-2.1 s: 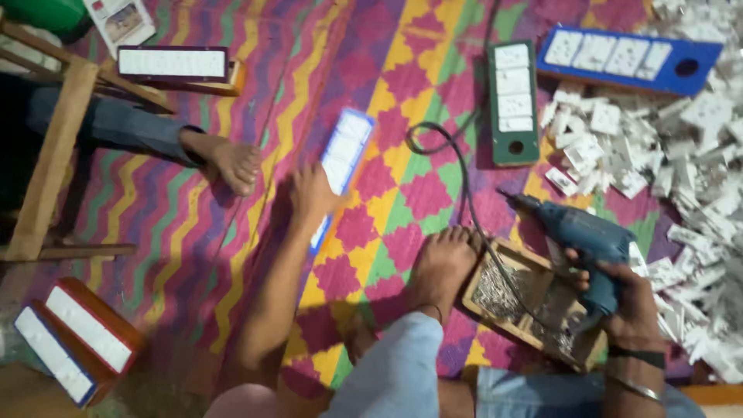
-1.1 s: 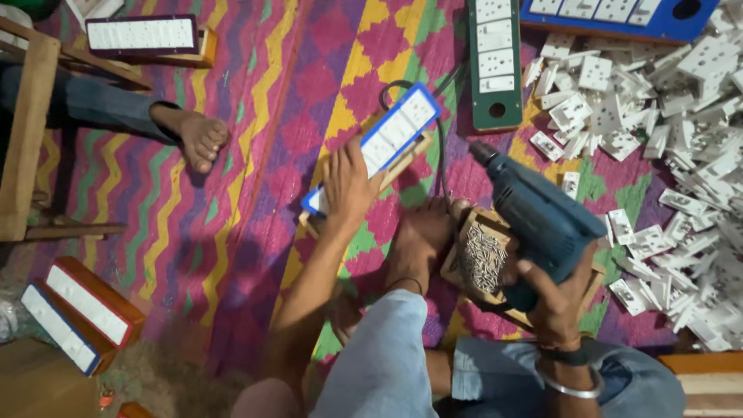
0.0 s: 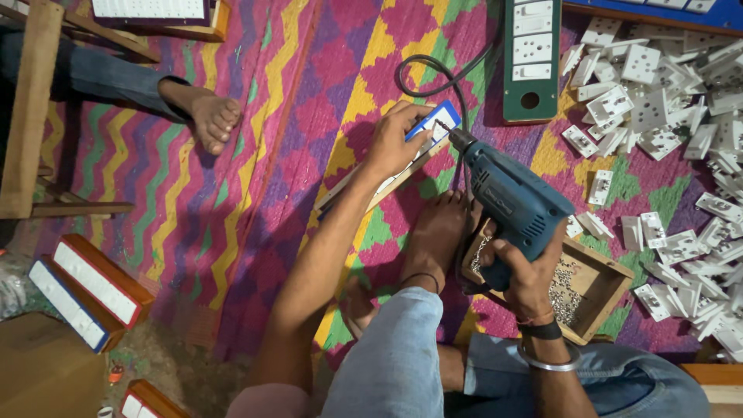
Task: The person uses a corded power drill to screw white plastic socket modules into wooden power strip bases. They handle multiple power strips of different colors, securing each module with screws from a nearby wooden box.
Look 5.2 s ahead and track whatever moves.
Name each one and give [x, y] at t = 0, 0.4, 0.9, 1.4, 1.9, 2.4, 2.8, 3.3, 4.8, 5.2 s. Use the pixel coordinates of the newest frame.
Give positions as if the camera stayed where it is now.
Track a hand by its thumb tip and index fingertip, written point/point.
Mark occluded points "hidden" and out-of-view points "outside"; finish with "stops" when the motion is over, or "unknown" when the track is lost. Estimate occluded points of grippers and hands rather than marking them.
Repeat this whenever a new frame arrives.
blue socket panel with white modules: [392, 154] [392, 155] [389, 156] [388, 157] [388, 156] [388, 159] [387, 158] [388, 156] [392, 176] [390, 173]
teal corded power drill: [514, 195] [513, 196] [492, 211] [493, 210] [488, 209] [495, 210] [494, 206] [499, 205] [569, 216] [550, 222]
left hand: [430, 132]/[430, 110] [431, 130]/[433, 109] [409, 149]/[409, 124] [409, 147]/[407, 124] [407, 147]/[406, 128] [410, 150]/[409, 132] [410, 149]/[408, 134] [410, 147]/[405, 128] [419, 173]/[422, 165] [423, 166]/[417, 155]
right hand: [497, 241]/[531, 200] [495, 239]/[530, 201] [476, 256]/[506, 219] [477, 255]/[508, 216] [471, 251]/[504, 213] [480, 254]/[506, 218] [478, 251]/[502, 213] [482, 249]/[507, 209] [566, 267]/[563, 227] [547, 271]/[556, 219]

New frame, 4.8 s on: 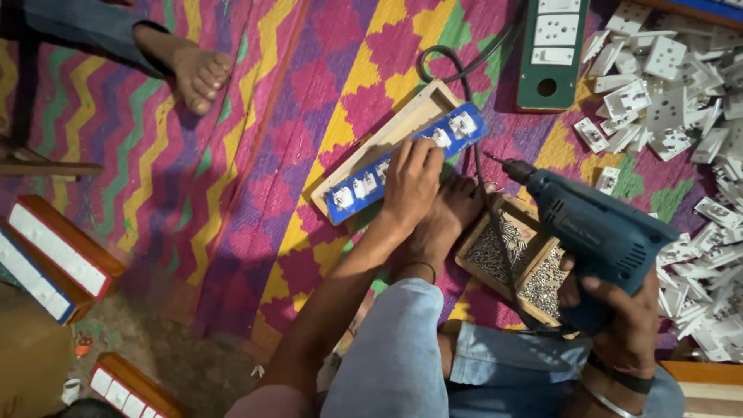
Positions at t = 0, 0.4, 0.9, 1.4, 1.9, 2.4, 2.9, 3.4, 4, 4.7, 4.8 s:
blue socket panel with white modules: [403, 164] [401, 160] [400, 137] [400, 136] [401, 137] [399, 137] [410, 142] [401, 141] [407, 140] [414, 124] [410, 123]
teal corded power drill: [598, 226] [578, 233] [508, 211] [503, 209] [508, 209] [501, 207] [503, 222] [481, 221] [461, 236] [470, 227] [466, 238]
left hand: [433, 162]/[437, 154] [438, 155]/[432, 143] [414, 135]/[414, 116] [412, 131]/[410, 112] [414, 134]/[412, 116] [414, 133]/[413, 116] [401, 156]/[407, 120] [393, 156]/[393, 133] [381, 174]/[380, 149] [382, 178]/[385, 143] [376, 181]/[376, 146]
right hand: [590, 281]/[589, 236] [571, 285]/[584, 229] [491, 263]/[513, 221] [488, 258]/[507, 216] [491, 258]/[508, 216] [485, 254]/[511, 213] [488, 271]/[506, 227] [469, 268]/[488, 231] [453, 288]/[475, 243] [459, 277]/[474, 242] [458, 286]/[474, 247]

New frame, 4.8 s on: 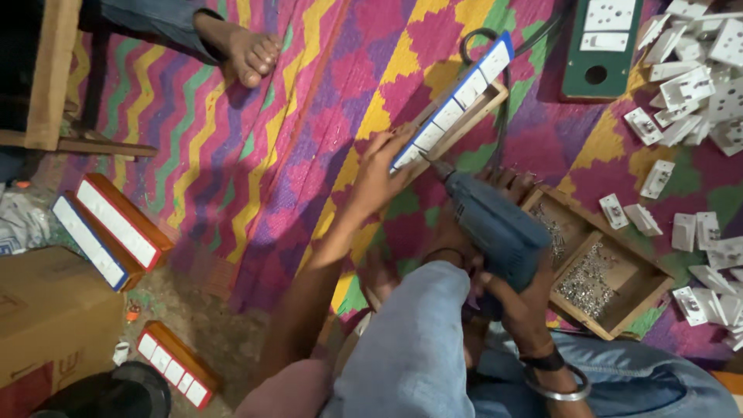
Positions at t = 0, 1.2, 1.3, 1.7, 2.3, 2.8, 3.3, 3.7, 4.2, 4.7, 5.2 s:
teal corded power drill: [497, 224] [491, 221] [492, 221] [498, 217] [498, 229] [484, 224] [480, 225] [477, 225] [469, 232] stops
left hand: [410, 165]/[412, 129] [411, 157]/[409, 142] [412, 157]/[410, 144] [411, 159]/[403, 142] [409, 166]/[404, 144] [408, 167]/[397, 150] [405, 167]/[398, 151] [406, 166]/[398, 150] [388, 177]/[384, 165] stops
right hand: [485, 272]/[505, 234] [479, 268]/[514, 217] [480, 268]/[511, 220] [489, 267]/[497, 232] [489, 277]/[515, 232] [480, 278]/[513, 216] [475, 277]/[507, 217] [475, 274]/[505, 216] [474, 287]/[498, 223] [469, 287]/[492, 224] [468, 286]/[494, 222]

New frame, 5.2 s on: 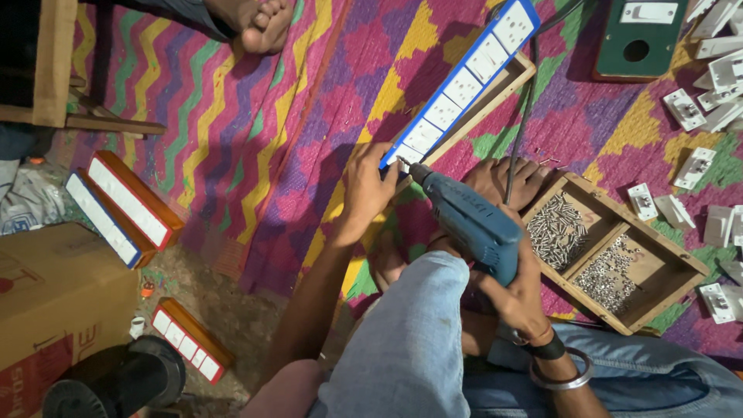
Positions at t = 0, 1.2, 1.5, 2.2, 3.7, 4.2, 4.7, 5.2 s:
blue socket panel with white modules: [461, 88] [460, 88] [462, 88] [469, 97] [464, 109] [459, 112] [455, 125] [460, 116]
teal corded power drill: [475, 222] [471, 222] [467, 223] [679, 208] [604, 158] [604, 151] [602, 164] [584, 170]
left hand: [395, 161]/[392, 150] [393, 162]/[391, 149] [395, 162]/[393, 148] [527, 50]/outside [492, 90]/[498, 61] [488, 87]/[497, 62] [482, 106]/[495, 66] [474, 102]/[476, 77]
right hand: [476, 277]/[504, 211] [476, 278]/[500, 212] [473, 274]/[494, 210] [641, 254]/[672, 211] [586, 210]/[595, 167] [590, 203]/[598, 165] [590, 214]/[594, 173] [574, 222]/[579, 182]

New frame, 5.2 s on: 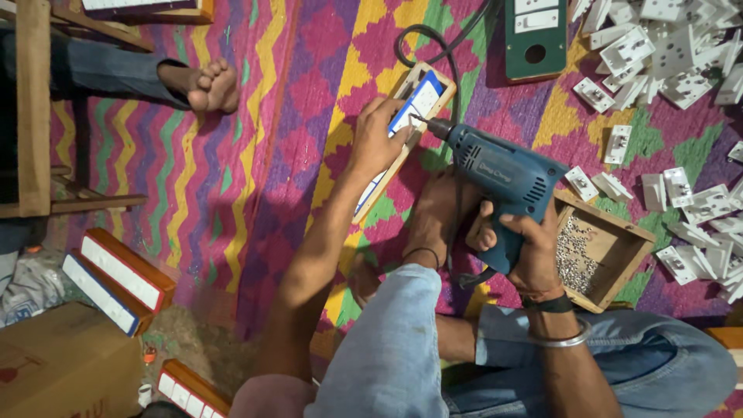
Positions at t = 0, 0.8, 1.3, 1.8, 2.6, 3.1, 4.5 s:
teal corded power drill: [506, 171] [506, 172] [501, 179] [495, 173] [483, 192] [480, 197] [443, 226]
left hand: [408, 127]/[404, 106] [411, 130]/[407, 102] [399, 133]/[396, 112] [401, 125]/[398, 106] [383, 152]/[381, 129] [378, 165]/[375, 130] [361, 187]/[355, 166]
right hand: [508, 219]/[506, 182] [502, 220]/[494, 188] [503, 229]/[491, 197] [495, 224]/[497, 184] [485, 240]/[485, 199] [480, 247]/[484, 207] [453, 279]/[456, 225]

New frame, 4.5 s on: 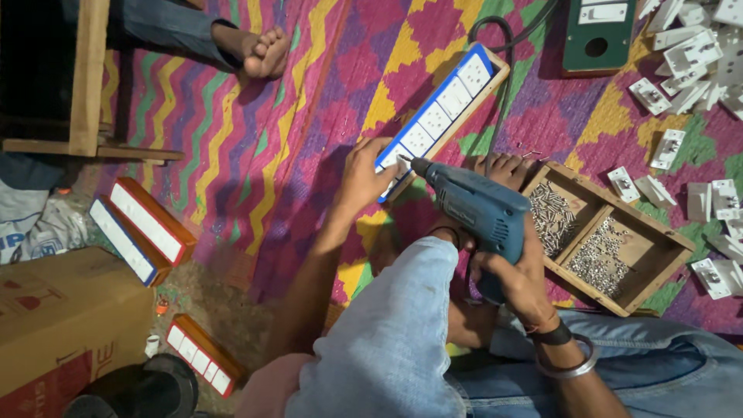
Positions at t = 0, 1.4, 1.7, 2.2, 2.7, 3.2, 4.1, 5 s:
teal corded power drill: [478, 204] [481, 203] [483, 203] [482, 204] [475, 206] [480, 212] [466, 211] [462, 220]
left hand: [396, 164]/[394, 143] [396, 164]/[394, 145] [397, 164]/[394, 145] [396, 164]/[394, 145] [395, 163]/[393, 145] [395, 172]/[390, 150] [392, 172]/[386, 155] [382, 188]/[378, 168]
right hand: [482, 257]/[491, 206] [485, 255]/[492, 203] [485, 257]/[492, 203] [484, 258]/[491, 207] [478, 255]/[493, 200] [484, 263]/[490, 210] [473, 264]/[489, 202] [480, 273]/[482, 204]

